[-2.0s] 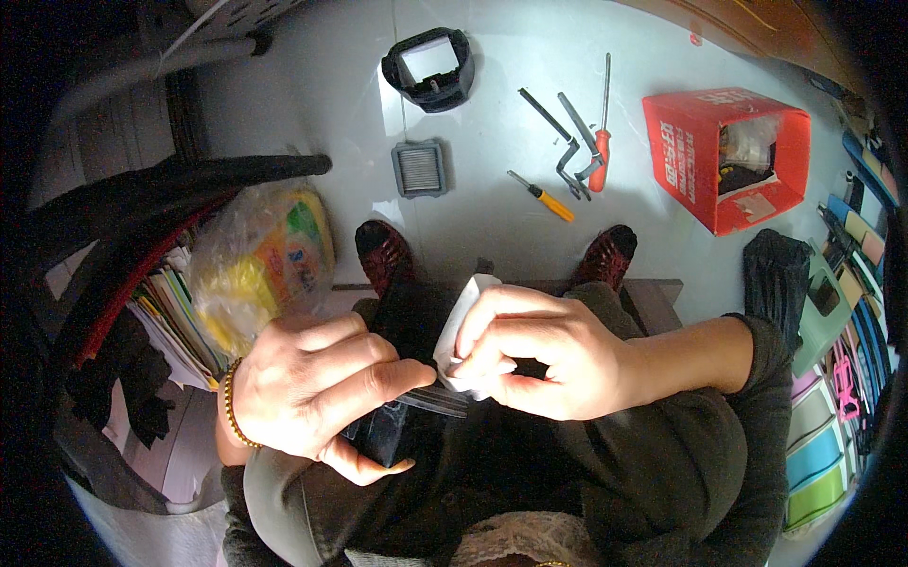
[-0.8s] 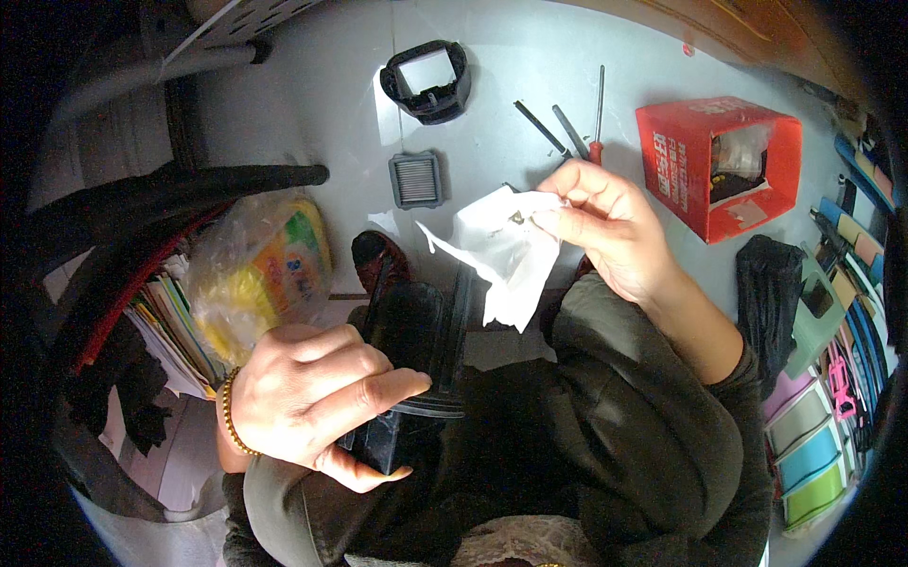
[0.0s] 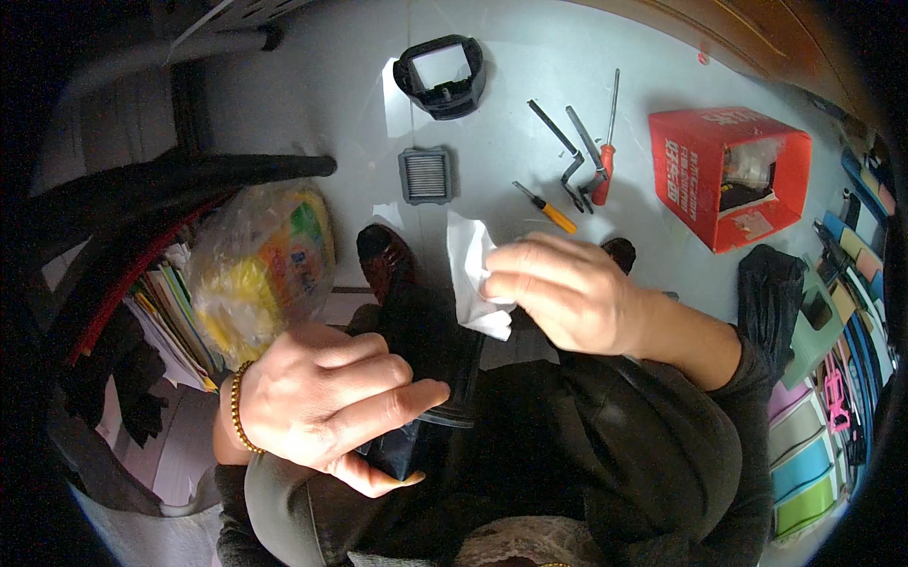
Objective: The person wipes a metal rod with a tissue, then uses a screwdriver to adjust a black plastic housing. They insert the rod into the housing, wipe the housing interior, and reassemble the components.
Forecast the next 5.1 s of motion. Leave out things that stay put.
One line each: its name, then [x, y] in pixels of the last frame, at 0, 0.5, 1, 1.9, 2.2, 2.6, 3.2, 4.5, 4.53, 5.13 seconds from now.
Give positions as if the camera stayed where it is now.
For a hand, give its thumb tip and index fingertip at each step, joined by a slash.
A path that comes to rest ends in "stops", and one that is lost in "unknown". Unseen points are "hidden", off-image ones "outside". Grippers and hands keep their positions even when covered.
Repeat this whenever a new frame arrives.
black plastic housing: [428, 380] [434, 379] [430, 379] [432, 363] [424, 328] [433, 245] [432, 206] [437, 205] [436, 204] [476, 231]
white tissue: [475, 274] [549, 295] [514, 248] [514, 329] [539, 57] stops
gray bent rod: [589, 146] [589, 146] [589, 146] [589, 146] [589, 146] [593, 150] [554, 287] [524, 271] [524, 270] [536, 256]
left hand: [409, 466]/[431, 391] [412, 471]/[437, 396] [411, 472]/[436, 397] [421, 445]/[436, 368] [411, 398]/[415, 294] [429, 343]/[415, 229] [457, 298]/[417, 194] [472, 309]/[427, 206] [473, 307]/[428, 204] [491, 336]/[474, 230]
right hand: [513, 299]/[498, 289] [569, 279]/[552, 244] [537, 287]/[520, 271] [525, 296]/[516, 279] [599, 110]/[605, 93] [600, 172]/[611, 171] [577, 306]/[586, 310] [548, 314]/[561, 306] [547, 315]/[560, 305] [554, 280]/[567, 257]

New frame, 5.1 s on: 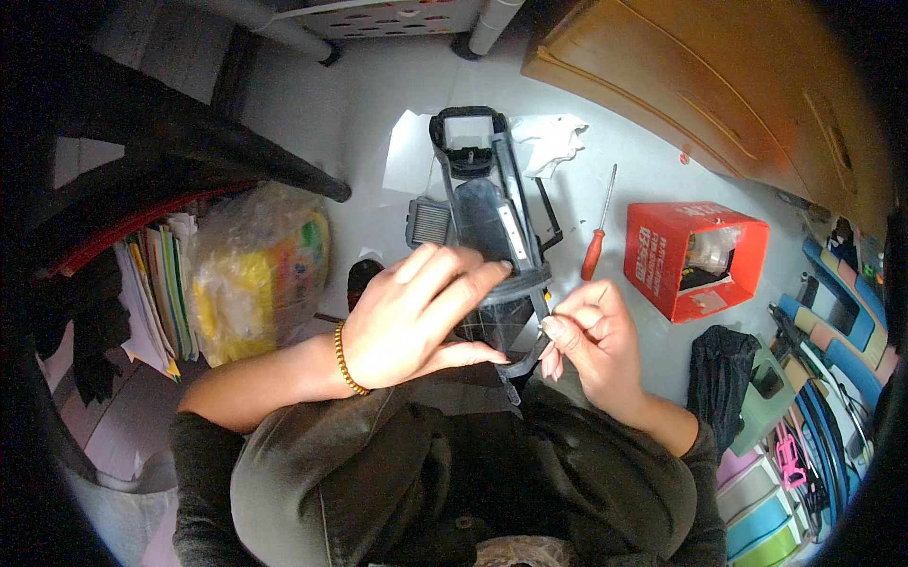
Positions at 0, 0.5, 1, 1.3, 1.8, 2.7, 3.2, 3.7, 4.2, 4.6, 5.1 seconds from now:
black plastic housing: [497, 269] [500, 283] [494, 280] [504, 290] [512, 308] [509, 316] [509, 340] [500, 315] [507, 320] stops
gray bent rod: [538, 298] [537, 289] [544, 288] [546, 291] [532, 258] [528, 255] [533, 277] [538, 301] [542, 325] [544, 321] [552, 273]
left hand: [490, 362]/[500, 266] [488, 356]/[497, 259] [481, 357]/[488, 258] [484, 372]/[504, 271] [484, 386]/[520, 294] [495, 386]/[531, 286] [477, 286]/[511, 294] [512, 356]/[525, 295] [506, 385]/[523, 281] [506, 392]/[531, 283] [495, 397]/[539, 304]
right hand: [549, 320]/[559, 303] [557, 304]/[555, 257] [554, 336]/[560, 284] [548, 327]/[563, 282] [543, 337]/[546, 279] [535, 326]/[551, 289] [548, 304]/[556, 311] [561, 308]/[554, 277] [548, 424]/[531, 278] [536, 418]/[533, 281] [556, 362]/[558, 304]

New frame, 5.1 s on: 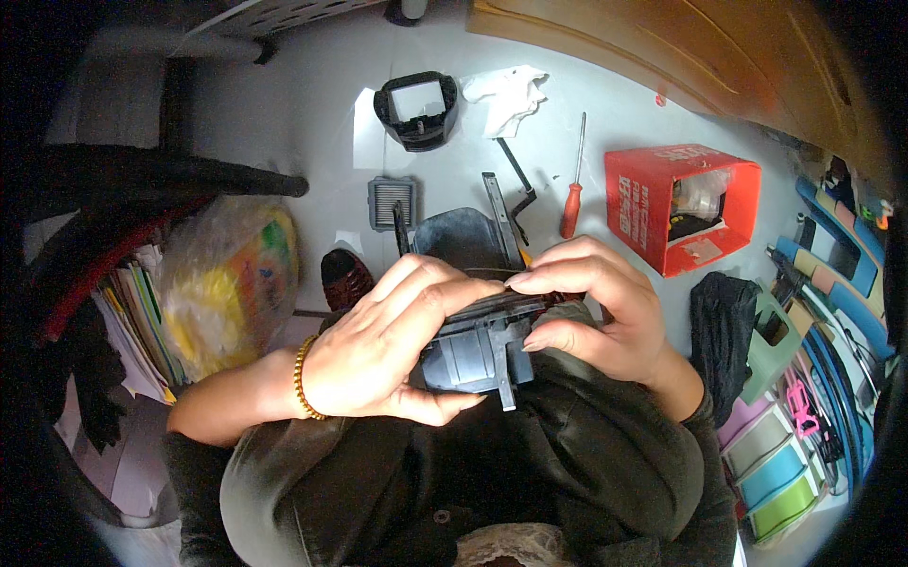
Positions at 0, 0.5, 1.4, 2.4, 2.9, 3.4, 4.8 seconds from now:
black plastic housing: [471, 305] [466, 308] [452, 289] [438, 286] [444, 299] stops
white tissue: [508, 96] [508, 96] [508, 96] [512, 96] [537, 121] [569, 178] [521, 174]
gray bent rod: [508, 248] [494, 233] [479, 273] [461, 265] hidden hidden hidden
gray bent rod: [522, 179] [522, 179] [522, 179] [522, 179] [522, 179] [520, 174] [501, 233]
left hand: [467, 389]/[496, 286] [462, 389]/[491, 290] [440, 343]/[466, 302] [434, 321]/[445, 282] [484, 224]/[475, 226] [508, 220]/[500, 221] [503, 258]/[501, 265]
right hand: [528, 345]/[521, 282] [513, 335]/[522, 301] [533, 238]/[543, 239] [530, 141]/[534, 131] [557, 123]/[562, 118] [577, 192]/[576, 191] [527, 183]/[519, 178]

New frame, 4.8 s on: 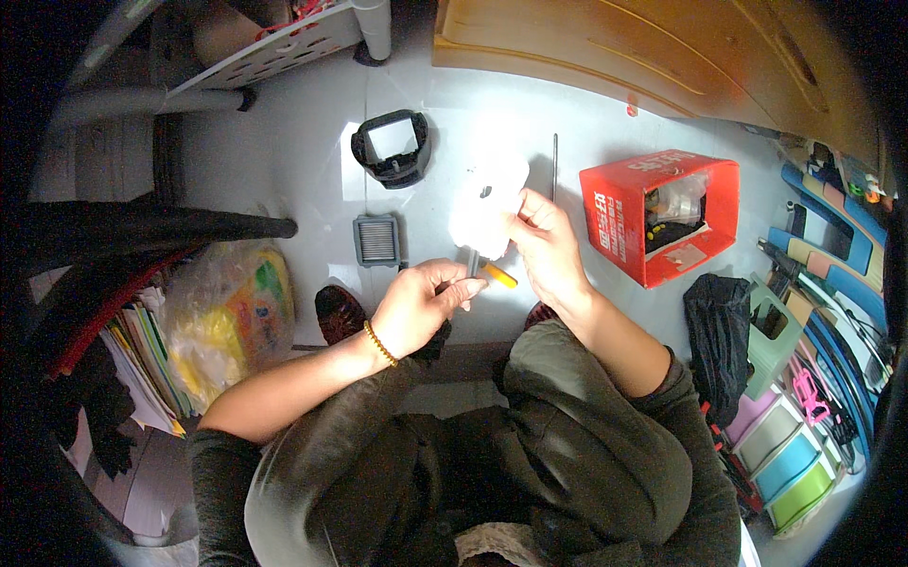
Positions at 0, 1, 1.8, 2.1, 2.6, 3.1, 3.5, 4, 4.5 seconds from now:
white tissue: [487, 206] [500, 190] [480, 234] [482, 227] [484, 229] [471, 262] [524, 197] [523, 231] [497, 242]
gray bent rod: [472, 264] [478, 262] [480, 286] [480, 281] [473, 285] [463, 304] [482, 262] [477, 252] [486, 287]
left hand: [480, 286]/[480, 292] [485, 295]/[488, 306] [485, 320]/[487, 329] [483, 313]/[485, 325] [476, 314]/[480, 324] [469, 315]/[475, 328] [479, 319]/[484, 331] [472, 315]/[479, 319] [484, 327]/[481, 322]
right hand: [497, 211]/[489, 208] [507, 203]/[514, 201] [497, 250]/[488, 229] [503, 240]/[489, 222] [505, 261]/[489, 233] [488, 297]/[468, 277] [549, 188]/[526, 176] [527, 245]/[536, 201] [498, 262]/[518, 253]

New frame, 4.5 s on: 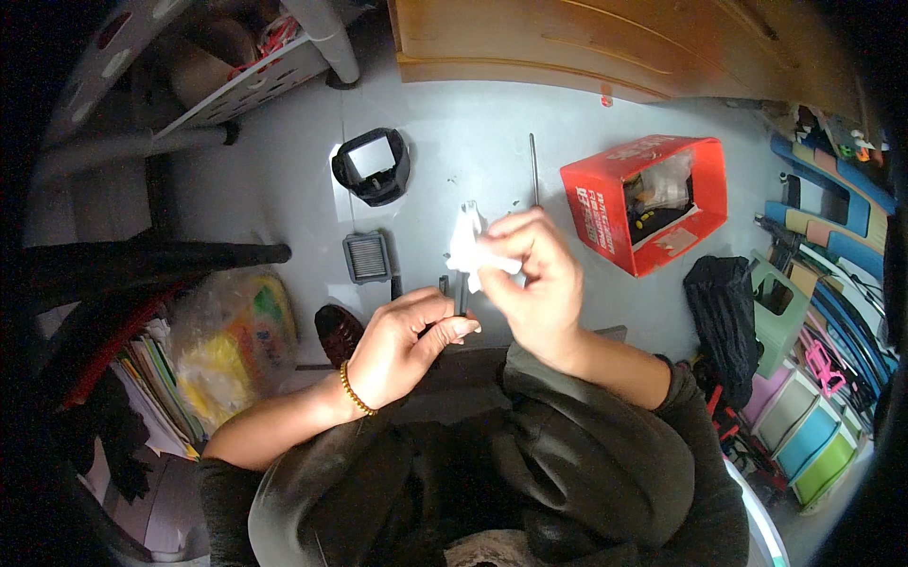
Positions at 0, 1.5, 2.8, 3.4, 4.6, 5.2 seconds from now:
white tissue: [472, 247] [469, 234] [481, 211] [505, 195] [470, 225] [460, 238]
gray bent rod: [461, 291] [463, 281] [462, 265] [448, 256] [454, 271] [445, 268]
left hand: [470, 330]/[468, 326] [475, 324]/[465, 322] [470, 305]/[454, 316] [458, 307]/[450, 324] [463, 301]/[433, 308] [451, 291]/[425, 295]
right hand: [477, 266]/[494, 255] [479, 244]/[495, 234] [485, 220]/[502, 215] [518, 191]/[527, 184] [479, 232]/[497, 220] [465, 234]/[479, 230]

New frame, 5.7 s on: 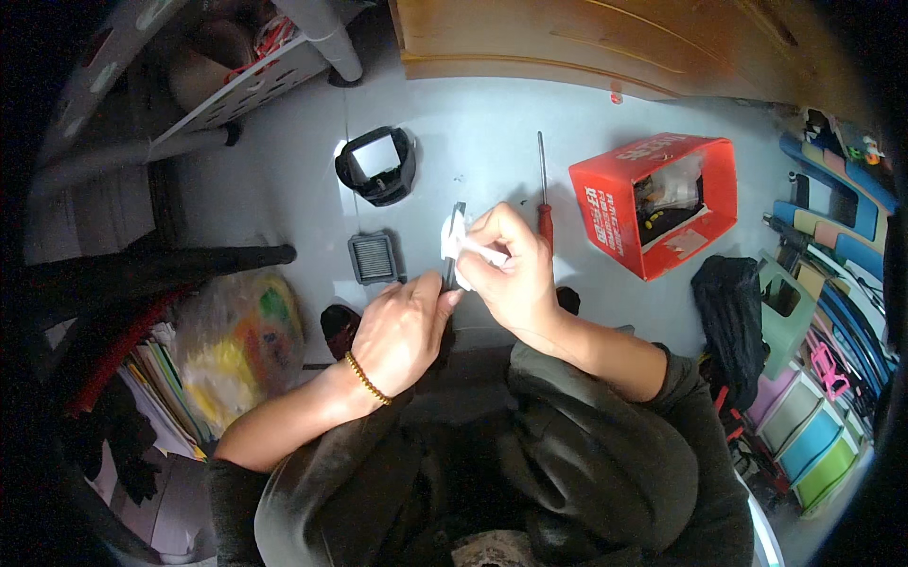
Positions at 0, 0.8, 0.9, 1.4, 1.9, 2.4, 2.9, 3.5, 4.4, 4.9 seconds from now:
white tissue: [463, 244] [513, 225] [509, 234] [491, 270] [485, 217] stops
gray bent rod: [450, 269] [453, 276] [452, 280] [460, 327] [389, 272] [393, 266] [403, 274] [409, 274] [410, 275] [416, 273]
yellow-handled screwdriver: [490, 281] [490, 281] [490, 281] [484, 274] [481, 270] [529, 234] [504, 287] [516, 275] [491, 294] [486, 293]
left hand: [455, 298]/[431, 305] [463, 333]/[451, 347] [463, 340]/[452, 354] [467, 391]/[448, 380] [411, 313]/[430, 311] [403, 307]/[420, 315] [413, 322]/[425, 327] [419, 323]/[435, 330] [422, 330]/[435, 334] [429, 326]/[438, 333]
right hand: [463, 237]/[483, 237] [520, 220]/[526, 198] [520, 232]/[527, 207] [501, 276]/[503, 250] [489, 276]/[497, 261] [530, 264]/[530, 230] [527, 310]/[517, 269] [526, 306]/[515, 277] [512, 314]/[505, 291] [510, 315]/[498, 298]

